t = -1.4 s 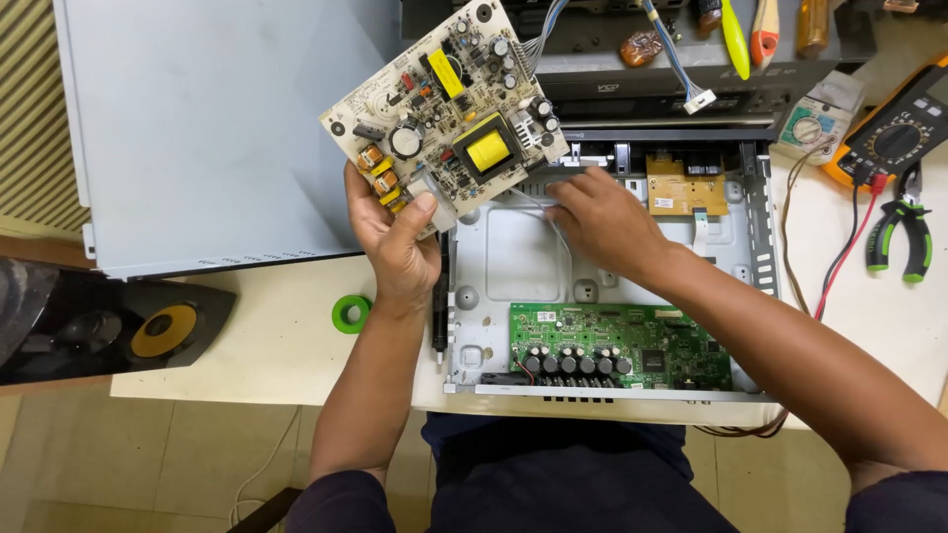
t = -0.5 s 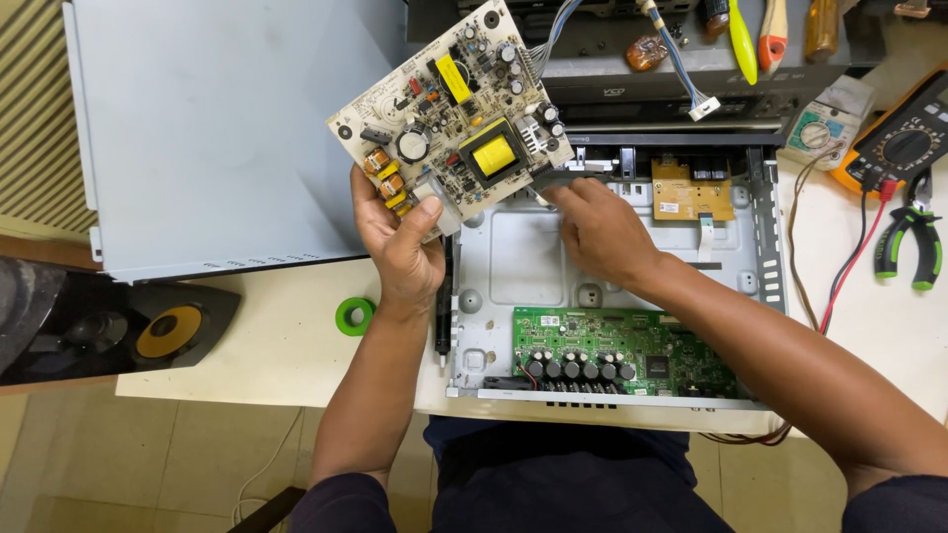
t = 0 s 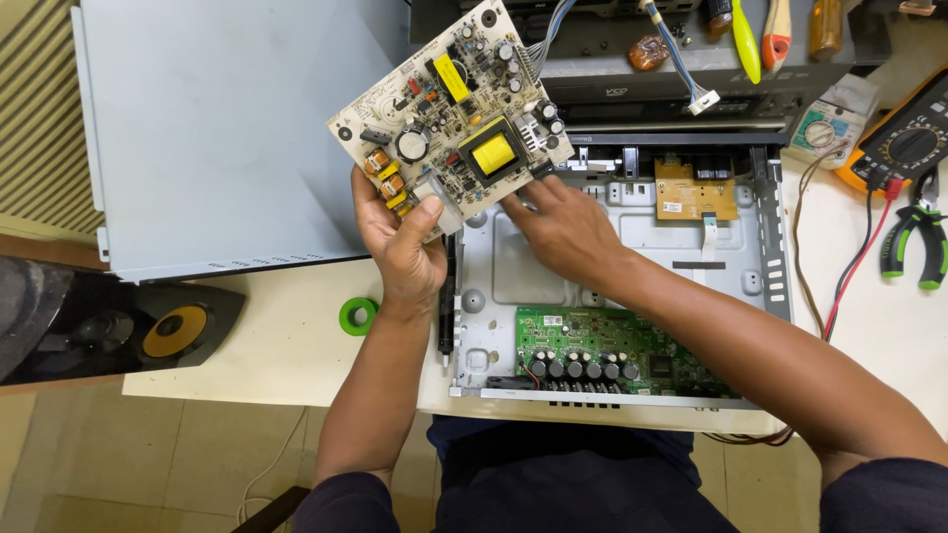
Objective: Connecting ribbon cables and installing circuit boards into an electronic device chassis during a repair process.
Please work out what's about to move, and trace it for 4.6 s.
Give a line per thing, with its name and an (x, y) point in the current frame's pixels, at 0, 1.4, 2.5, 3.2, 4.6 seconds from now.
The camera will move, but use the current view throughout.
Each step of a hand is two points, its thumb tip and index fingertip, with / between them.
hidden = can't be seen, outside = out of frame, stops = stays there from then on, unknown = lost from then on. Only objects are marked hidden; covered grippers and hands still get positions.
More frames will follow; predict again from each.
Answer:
beige power supply board with yellow transformers: (449, 120) (494, 141) (506, 155) (520, 170) (528, 178)
small green module board: (542, 172) (579, 194) (590, 198) (570, 210) (606, 202)
left hand: (443, 196)/(368, 141) (491, 206)/(431, 151) (503, 207)/(450, 147) (509, 216)/(447, 146) (527, 217)/(446, 144)
right hand: (516, 209)/(503, 199) (609, 204)/(594, 163) (604, 203)/(606, 174) (583, 227)/(590, 200) (634, 198)/(630, 183)

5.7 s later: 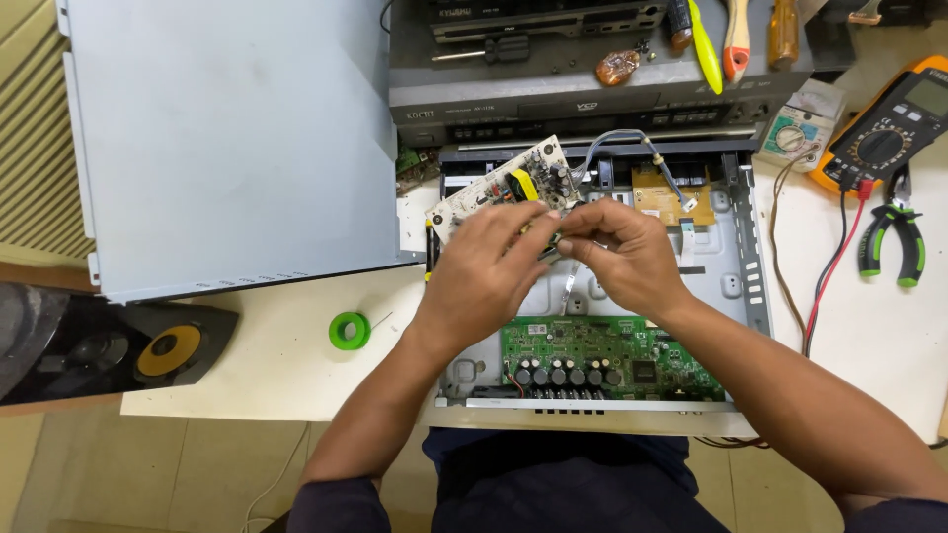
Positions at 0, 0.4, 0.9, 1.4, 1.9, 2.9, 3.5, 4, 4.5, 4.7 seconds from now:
small green module board: (550, 244) (551, 245) (552, 245) (553, 246) (551, 249) (532, 246) (522, 251) hidden hidden hidden
narrow gray-white ribbon cable: (570, 278) (572, 285) (570, 285) (570, 283) (570, 286) (561, 264) (595, 277) (609, 255) (604, 256) (584, 267)
left hand: (556, 261)/(563, 214) (560, 240)/(565, 232) (567, 248)/(571, 240) (572, 256)/(577, 230) (570, 258)/(571, 238) (557, 262)/(554, 227) (547, 275)/(543, 253) unknown
right hand: (561, 243)/(560, 221) (563, 239)/(557, 242) (574, 248)/(582, 265) (575, 249)/(579, 267) (574, 253)/(581, 276) (563, 261)/(555, 261) (624, 207)/(618, 204) (674, 145)/(670, 149) (639, 150)/(637, 158) (601, 145)/(601, 153)

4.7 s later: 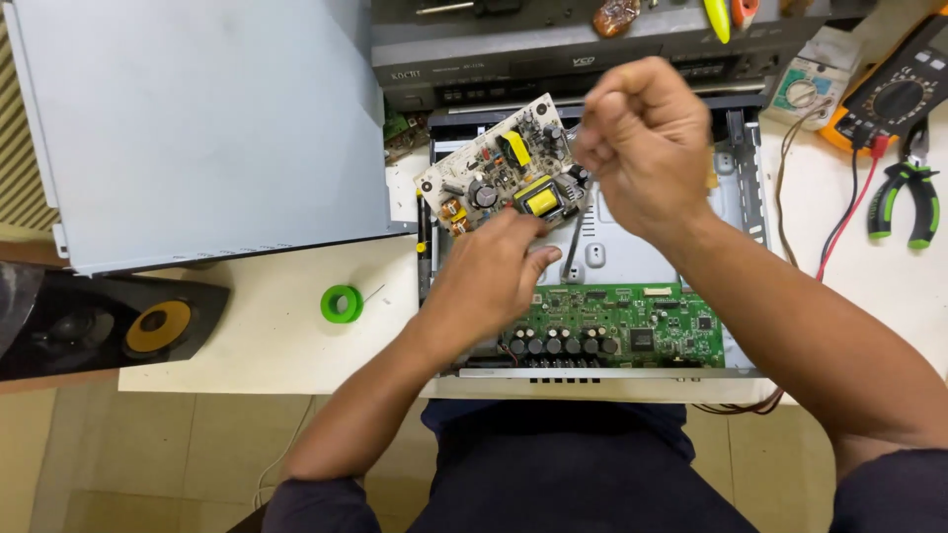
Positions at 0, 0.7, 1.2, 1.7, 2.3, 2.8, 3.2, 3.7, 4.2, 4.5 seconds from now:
narrow gray-white ribbon cable: (578, 230) (543, 207) (557, 221) (557, 224) (529, 224) (532, 210) (524, 237) (531, 247) (529, 242) (568, 216)
left hand: (556, 258)/(554, 247) (551, 226)/(536, 227) (538, 225)/(534, 231) (540, 234)/(535, 242) (523, 241)/(517, 246) (534, 245)/(529, 245) (541, 245)/(539, 246) (533, 238)/(537, 236) (539, 220)/(540, 221) (571, 227)/(569, 223)
right hand: (596, 94)/(596, 103) (565, 148)/(564, 133) (545, 277)/(546, 271) (543, 280)/(546, 278) (529, 270)/(531, 276) (541, 281)/(545, 285) (546, 261)/(545, 258) (545, 268)/(542, 266) (551, 214)/(550, 195) (565, 181)/(555, 174)

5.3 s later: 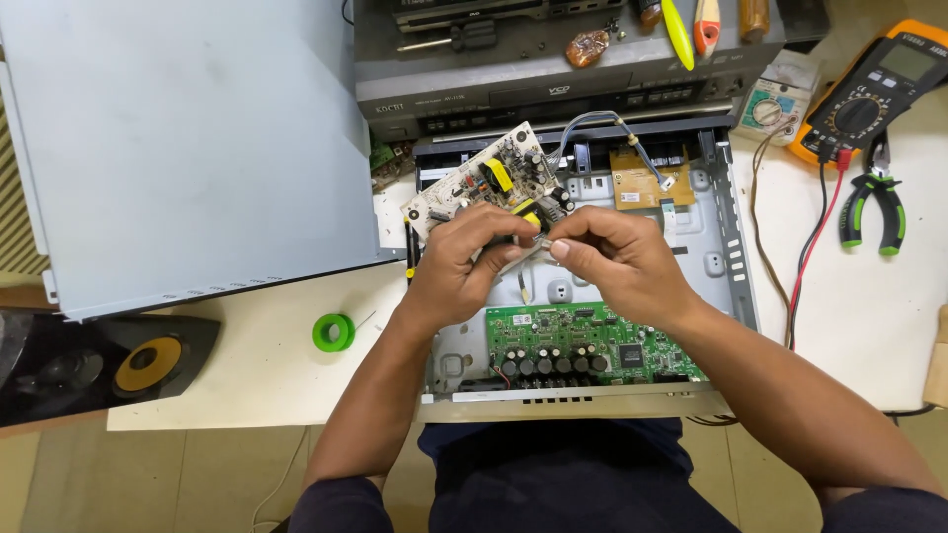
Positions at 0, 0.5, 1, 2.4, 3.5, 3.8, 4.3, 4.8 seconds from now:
small green module board: (524, 241) (496, 223) (524, 234) (533, 243) (519, 256) (519, 254) (527, 245) (521, 245)
narrow gray-white ribbon cable: (523, 262) (540, 259) (541, 261) (535, 272) stops
left hand: (524, 246)/(537, 232) (501, 232)/(497, 208) (521, 239)/(525, 220) (528, 243)/(536, 232) (513, 244)/(513, 238) (514, 242)/(514, 235) (517, 238)/(523, 231) (527, 249)/(525, 234)

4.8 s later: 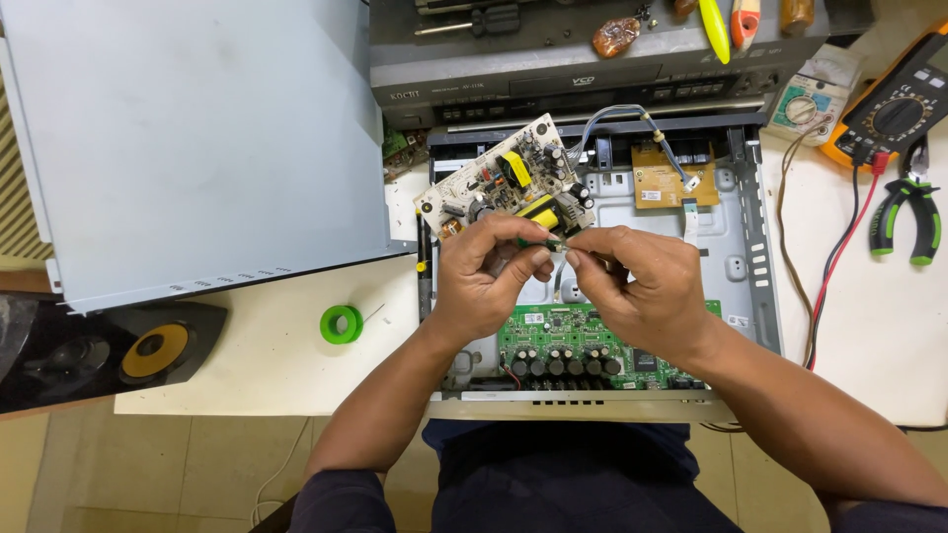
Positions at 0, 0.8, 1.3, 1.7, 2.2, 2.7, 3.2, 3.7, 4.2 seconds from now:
small green module board: (541, 244) (551, 253) (555, 260) (554, 262) (552, 257) (554, 248) stops
left hand: (547, 248)/(545, 233) (551, 252)/(553, 241) (554, 260)/(556, 253) (556, 261)/(557, 255) (555, 259)/(557, 246) (548, 252)/(545, 244) (550, 254)/(543, 245) (545, 247)/(544, 244) (547, 252)/(537, 238)
right hand: (577, 246)/(569, 247) (580, 251)/(574, 257) (586, 256)/(575, 269) (587, 260)/(574, 273) (587, 257)/(577, 268) (580, 252)/(570, 261) stops

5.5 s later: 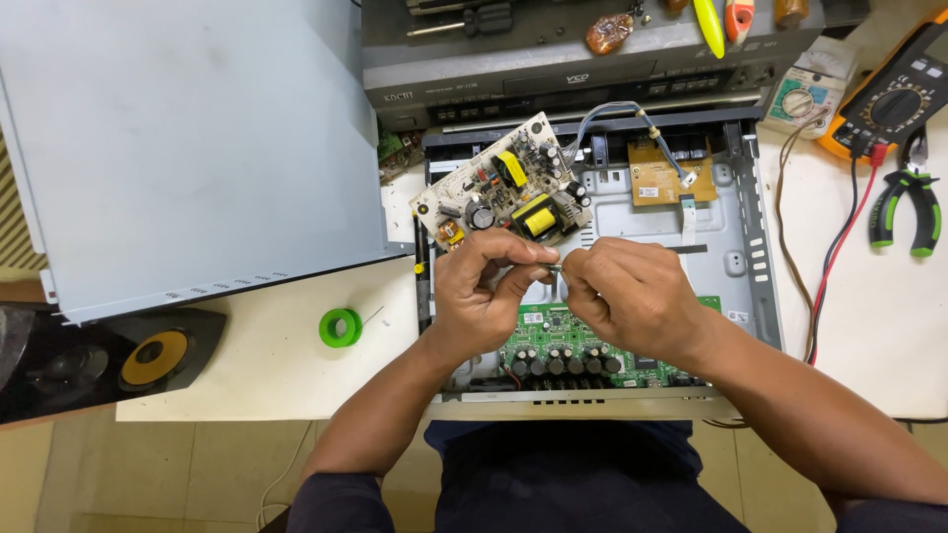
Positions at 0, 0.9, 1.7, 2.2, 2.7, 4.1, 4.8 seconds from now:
left hand: (545, 264)/(533, 258) (552, 256)/(551, 241) (548, 258)/(545, 238) (561, 263)/(556, 231) (564, 264)/(566, 234) (539, 261)/(541, 234) (549, 263)/(560, 238)
right hand: (574, 262)/(570, 283) (584, 255)/(571, 268) (572, 256)/(564, 247) (585, 247)/(573, 254) (577, 256)/(572, 267) (579, 266)/(567, 269) (585, 255)/(579, 263)

